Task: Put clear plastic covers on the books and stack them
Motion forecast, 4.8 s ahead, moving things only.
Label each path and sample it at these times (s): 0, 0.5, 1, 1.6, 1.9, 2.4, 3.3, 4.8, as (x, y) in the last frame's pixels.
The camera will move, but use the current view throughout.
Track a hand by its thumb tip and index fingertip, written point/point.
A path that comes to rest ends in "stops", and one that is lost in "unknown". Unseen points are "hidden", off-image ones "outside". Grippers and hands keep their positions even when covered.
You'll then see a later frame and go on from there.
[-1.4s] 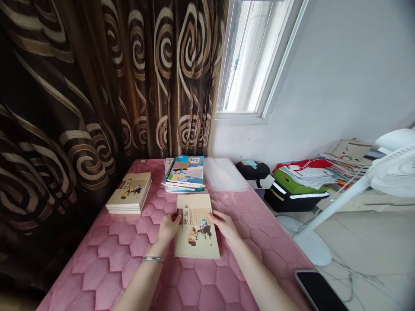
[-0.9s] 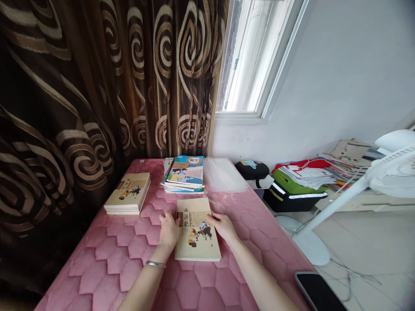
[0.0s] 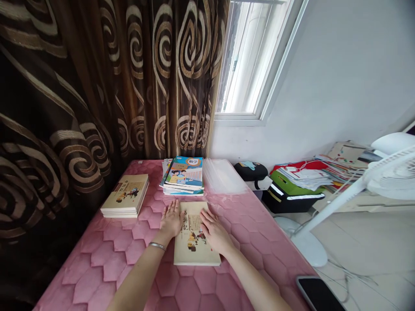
left hand: (184, 212)/(180, 202) (181, 213)/(179, 202) (175, 244)/(174, 231) (176, 233)/(174, 224) (179, 239)/(185, 238) (188, 256)/(192, 248) (174, 257)/(179, 250) (176, 256)/(180, 248)
right hand: (201, 224)/(197, 213) (196, 214)/(200, 204) (211, 241)/(209, 227) (210, 233)/(208, 223) (211, 235)/(208, 228) (198, 256)/(198, 247) (220, 253)/(212, 247) (220, 254)/(212, 249)

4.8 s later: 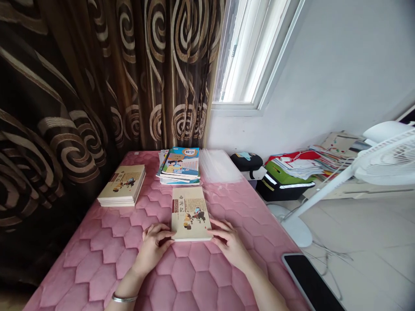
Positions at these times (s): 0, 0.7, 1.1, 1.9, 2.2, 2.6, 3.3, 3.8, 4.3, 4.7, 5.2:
beige illustrated book: (190, 213) (192, 214) (187, 220) (190, 208) stops
left hand: (172, 240)/(176, 232) (171, 240)/(175, 234) (153, 229)/(156, 222) (163, 217)/(165, 212) (165, 217)/(170, 215) (184, 223)/(187, 222) (163, 224)/(169, 217) (176, 226)/(178, 222) (176, 224)/(179, 221) (164, 225)/(172, 218) (162, 225)/(172, 218)
right hand: (214, 236)/(207, 233) (194, 191)/(193, 187) (205, 201)/(208, 206) (211, 210)/(214, 221) (211, 209)/(213, 217) (190, 224)/(194, 223) (218, 221)/(214, 221) (209, 224)/(210, 224) (203, 222)/(203, 222) (220, 221)/(213, 218) (222, 222)/(213, 218)

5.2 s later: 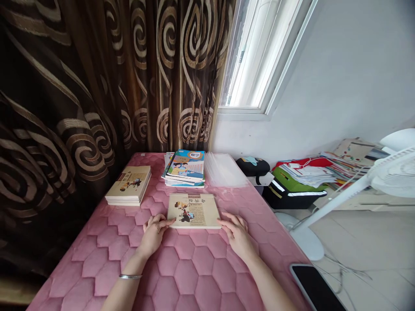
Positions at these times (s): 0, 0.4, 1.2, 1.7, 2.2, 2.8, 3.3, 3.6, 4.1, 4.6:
left hand: (166, 225)/(176, 219) (168, 226)/(175, 220) (186, 229)/(186, 231) (173, 210)/(175, 209) (185, 231)/(188, 231) (175, 234)/(178, 231) (176, 233)/(178, 231) (188, 234)/(191, 231) (171, 233)/(175, 230) (178, 241)/(179, 234)
right hand: (226, 225)/(217, 222) (223, 224)/(217, 222) (198, 202)/(202, 203) (204, 207)/(208, 216) (203, 221)/(202, 224) (211, 233)/(207, 231) (209, 236)/(207, 231) (193, 237)/(195, 232) (212, 234)/(209, 231) (198, 203)/(197, 197)

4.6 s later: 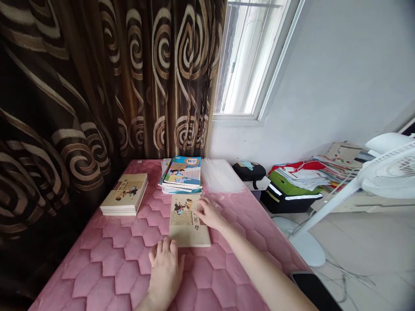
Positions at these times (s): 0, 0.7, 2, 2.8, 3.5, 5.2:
beige illustrated book: (189, 219) (188, 226) (191, 214) (191, 214) (191, 215) (197, 229)
left hand: (176, 252)/(177, 244) (174, 249)/(172, 238) (188, 232)/(192, 230) (184, 233)/(187, 234) (168, 232)/(176, 229) (186, 221)/(181, 220)
right hand: (196, 210)/(195, 204) (202, 205)/(207, 212) (200, 231)/(199, 231) (206, 231)/(205, 231) (219, 229)/(215, 230) (210, 219)/(210, 230)

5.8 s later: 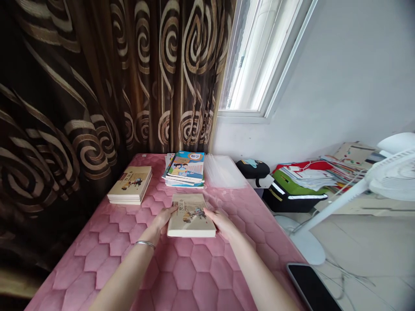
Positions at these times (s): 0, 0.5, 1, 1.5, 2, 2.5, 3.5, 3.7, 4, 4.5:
beige illustrated book: (191, 215) (193, 201) (200, 204) (198, 209) (198, 211) (194, 209) (190, 211) (189, 212) (190, 212) (170, 209)
left hand: (180, 207)/(184, 209) (180, 206)/(180, 198) (177, 208)/(180, 202) (174, 207)/(181, 198) (172, 211)/(181, 201) (177, 209)/(179, 202) (177, 199)/(180, 205) unknown

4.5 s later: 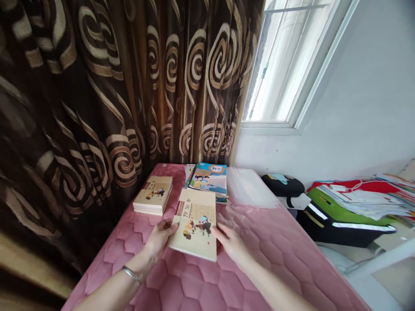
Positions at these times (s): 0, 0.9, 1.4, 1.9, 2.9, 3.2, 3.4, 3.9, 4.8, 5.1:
beige illustrated book: (195, 224) (155, 190) (154, 189) (153, 190) (154, 186) (153, 186) (154, 185) (158, 182) stops
left hand: (179, 223)/(175, 221) (139, 197)/(138, 194) (138, 202)/(137, 198) (144, 214)/(137, 205) (143, 209)/(138, 202) (144, 208)/(136, 203) (145, 206)/(138, 202) (145, 201)/(141, 194) (148, 199)/(141, 190) (145, 198)/(142, 190)

